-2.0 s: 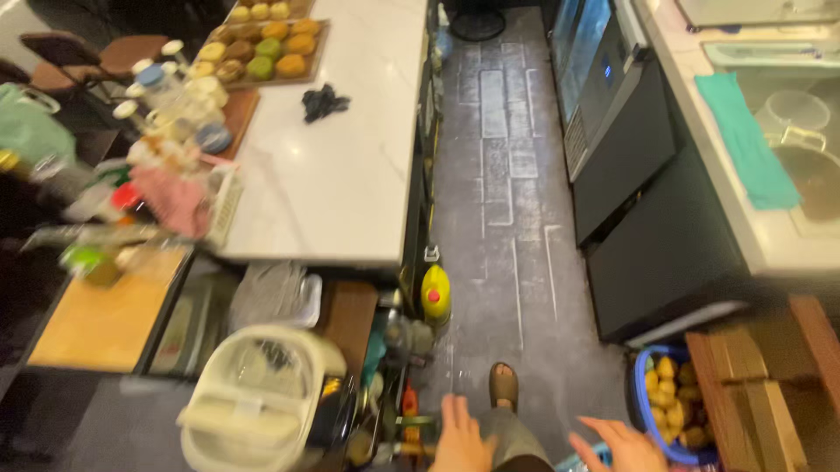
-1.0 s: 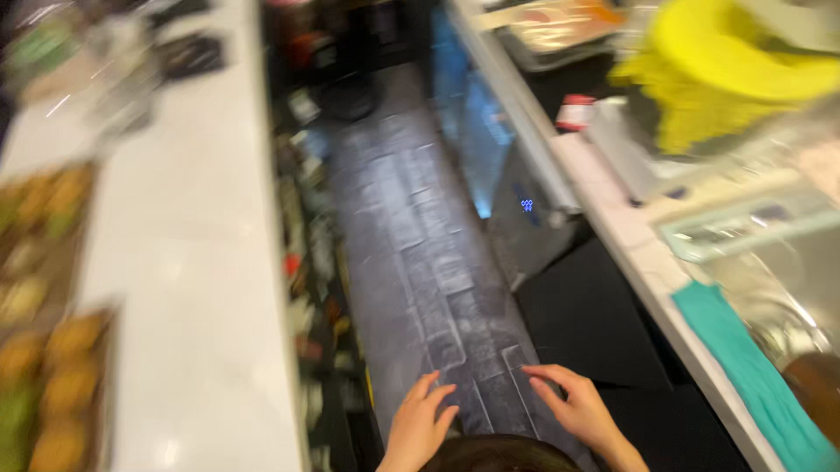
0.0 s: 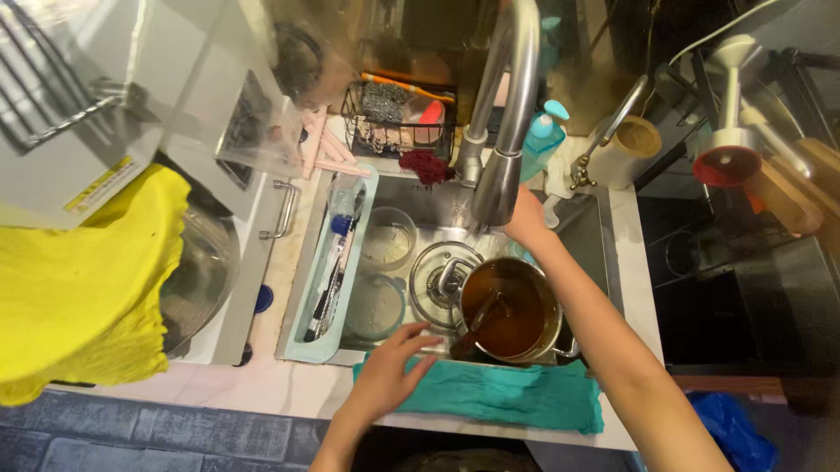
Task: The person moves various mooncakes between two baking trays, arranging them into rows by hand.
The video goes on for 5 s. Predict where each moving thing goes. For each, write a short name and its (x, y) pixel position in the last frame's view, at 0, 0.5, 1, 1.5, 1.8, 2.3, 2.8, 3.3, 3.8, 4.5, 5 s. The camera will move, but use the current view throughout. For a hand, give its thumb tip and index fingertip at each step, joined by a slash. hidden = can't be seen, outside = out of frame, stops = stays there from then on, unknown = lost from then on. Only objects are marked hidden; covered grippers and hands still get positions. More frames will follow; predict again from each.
left hand: (429, 363)/(435, 343) (444, 251)/(452, 238) (463, 266)/(468, 268) (508, 351)/(529, 346) (465, 378)/(468, 366) (351, 366)/(355, 363) outside/(60, 459) outside outside outside outside
right hand: (492, 202)/(498, 195) (461, 274)/(439, 271) (546, 161)/(510, 157) (680, 378)/(631, 350) (502, 380)/(496, 368) (361, 327)/(358, 321) (102, 390)/(104, 399) outside outside outside outside

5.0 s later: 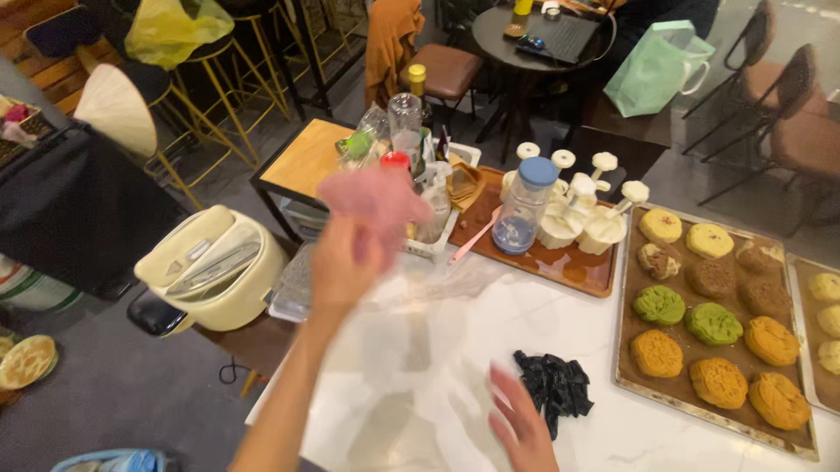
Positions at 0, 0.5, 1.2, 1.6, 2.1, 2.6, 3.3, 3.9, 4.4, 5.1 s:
pink cloth: (374, 203) (441, 438) (354, 231) (384, 178) (378, 181) (374, 173) (498, 441) (554, 275) (567, 241) (560, 253)
left hand: (374, 241)/(367, 231) (451, 448)/(420, 405) (353, 218)/(348, 212) (389, 184)/(374, 176) (477, 471)/(494, 443) (383, 185)/(356, 161) (477, 407)/(511, 381) (525, 261)/(535, 251) (519, 268)/(536, 247) (312, 337)/(319, 321)
right hand: (492, 414)/(500, 370) (486, 372)/(458, 398) (536, 458)/(522, 423) outside/(549, 468) outside outside (519, 444)/(522, 408) (577, 274)/(576, 263) (581, 284)/(584, 261) (422, 450)/(425, 430)

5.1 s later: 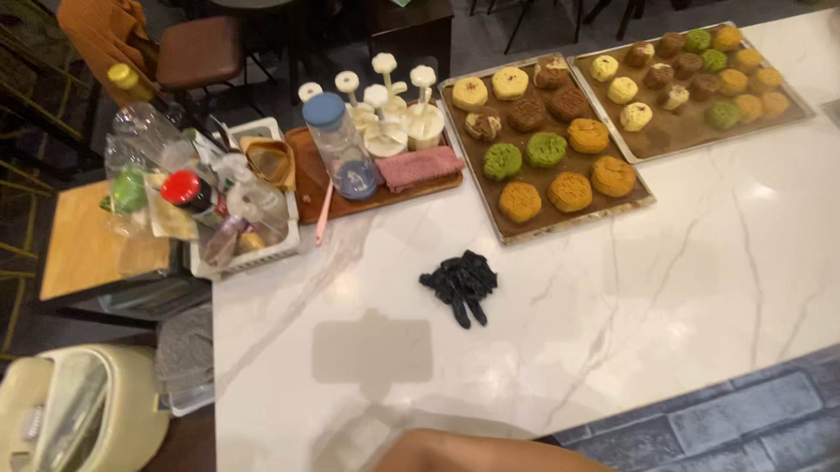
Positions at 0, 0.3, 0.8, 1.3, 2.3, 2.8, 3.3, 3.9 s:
baking tray of large mooncakes: (543, 147) (543, 147) (543, 147) (562, 142) (555, 155) (566, 189) (575, 249) (574, 268)
left hand: (245, 411)/(241, 391) (248, 419)/(251, 397) (504, 308)/(499, 289) (550, 252)/(548, 236) (548, 262)/(544, 244) (566, 308)/(562, 284) (593, 390)/(586, 362) outside/(528, 442)
right hand: (412, 421)/(406, 402) (415, 446)/(405, 422) (598, 279)/(588, 256) (617, 231)/(611, 221) (615, 236)/(613, 223) (637, 277)/(634, 265) (666, 358)/(659, 341) (813, 348)/(770, 331)

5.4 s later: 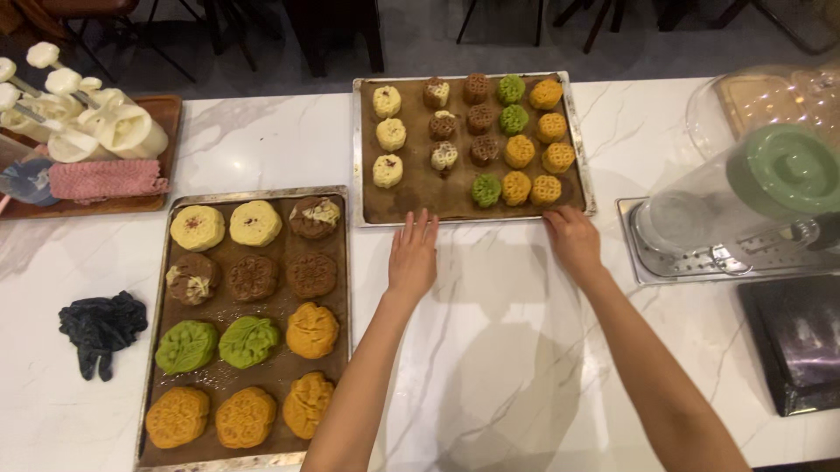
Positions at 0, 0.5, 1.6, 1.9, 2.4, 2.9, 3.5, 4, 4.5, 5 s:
baking tray of small mooncakes: (470, 147) (483, 185) (513, 232) (511, 232) (495, 267) (496, 281) stops
small orange flower-pattern mooncake: (546, 93) (546, 93) (546, 93) (546, 93) (546, 93) (546, 93) (569, 384) (580, 388) stops
small orange lattice-pattern mooncake: (551, 127) (551, 127) (551, 127) (551, 127) (551, 127) (551, 127) (510, 379) (536, 386) (531, 393) (531, 393)
small orange lattice-pattern mooncake: (558, 157) (558, 157) (558, 157) (558, 157) (558, 157) (558, 157) (558, 157) (558, 157) (558, 157) (482, 387)
left hand: (432, 251)/(433, 219) (440, 282)/(437, 257) (459, 362)/(459, 348) (440, 364)/(443, 347) (417, 417)/(423, 392) (483, 421)/(472, 384) (520, 409)/(530, 352) (539, 406)/(556, 352) (514, 408)/(499, 351) (490, 413)/(488, 357)
right hand: (546, 222)/(546, 215) (559, 270)/(559, 265) (497, 394)/(489, 377) (601, 358)/(618, 332) (582, 417)/(597, 389) (547, 408)/(594, 379) (553, 396)/(589, 375) (561, 402)/(597, 378) (566, 417)/(606, 384) (526, 414)/(550, 375)

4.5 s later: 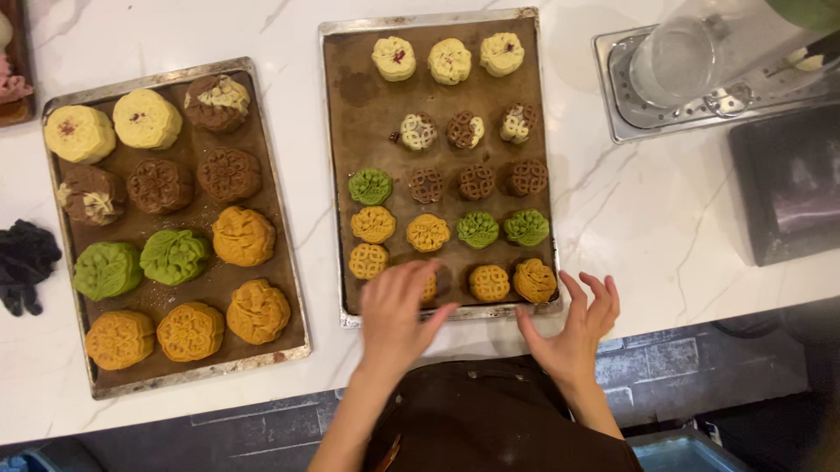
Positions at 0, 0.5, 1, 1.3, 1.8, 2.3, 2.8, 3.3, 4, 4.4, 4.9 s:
small orange flower-pattern mooncake: (534, 279) (534, 279) (534, 279) (534, 279) (534, 279) (534, 279) (534, 279) (534, 279) (524, 289) (487, 290) (488, 286)
small orange lattice-pattern mooncake: (488, 283) (488, 283) (488, 283) (488, 283) (488, 283) (488, 283) (459, 292) (442, 295) stops
small orange lattice-pattern mooncake: (424, 285) (431, 290) (447, 294) (447, 294) (413, 296) (403, 297) stops
small orange lattice-pattern mooncake: (367, 261) (367, 261) (367, 261) (362, 272) (350, 305) (356, 306) hidden hidden (364, 297) (358, 302) (358, 302)
left hand: (460, 309)/(437, 255) (440, 314)/(432, 260) (401, 286)/(368, 246) (381, 287)/(354, 245) (372, 325)/(339, 278) (389, 336)/(359, 281) (409, 324)/(398, 271) (410, 324)/(398, 267) (402, 326)/(392, 275) (428, 315)/(418, 264) (426, 268)/(428, 215)
right hand: (519, 309)/(560, 273) (478, 310)/(503, 270) (479, 317)/(503, 273) (449, 326)/(461, 281) (415, 321)/(421, 281) (452, 324)/(463, 269) (455, 317)/(459, 271) (439, 318)/(441, 276) (513, 309)/(533, 269) (473, 311)/(495, 268) (488, 312)/(495, 268)

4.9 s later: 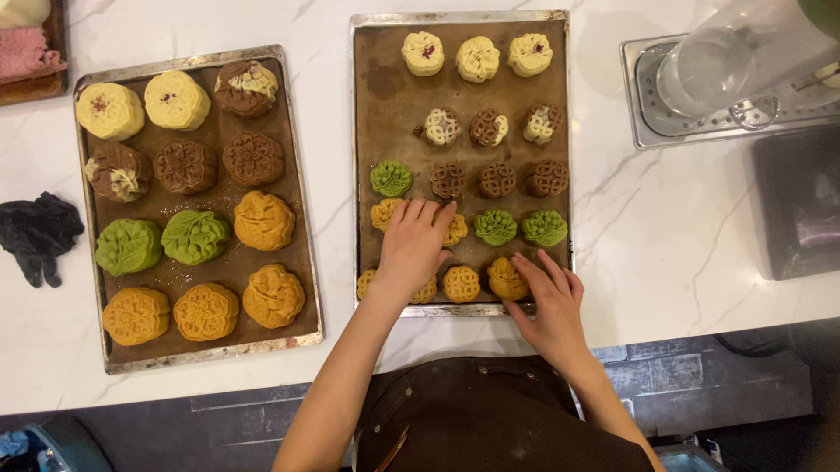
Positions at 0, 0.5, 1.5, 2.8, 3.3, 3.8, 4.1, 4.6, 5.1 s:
small orange leaf-pattern mooncake: (451, 228) (472, 235) (556, 272) (554, 281) stops
small orange floral mooncake: (386, 214) (386, 214) (386, 214) (397, 214) (397, 214) (347, 225) (334, 240) (336, 242) (333, 248)
small green mooncake: (495, 227) (495, 227) (495, 227) (495, 227) (495, 226) (464, 228) (391, 237) (374, 243) (371, 244)
left hand: (446, 256)/(451, 203) (474, 262)/(467, 211) (526, 303)/(537, 253) (422, 227)/(400, 197) (411, 232)/(382, 191) (362, 243)/(307, 202) (348, 259)/(290, 221) (349, 263)/(290, 224) (347, 268)/(289, 228)
right hand: (506, 302)/(516, 259) (539, 308)/(544, 250) (556, 296)/(580, 253) (566, 296)/(590, 261) (494, 252)/(511, 212) (456, 249)/(466, 208) (389, 259)/(385, 215) (394, 261)/(366, 223) (508, 237)/(513, 210)

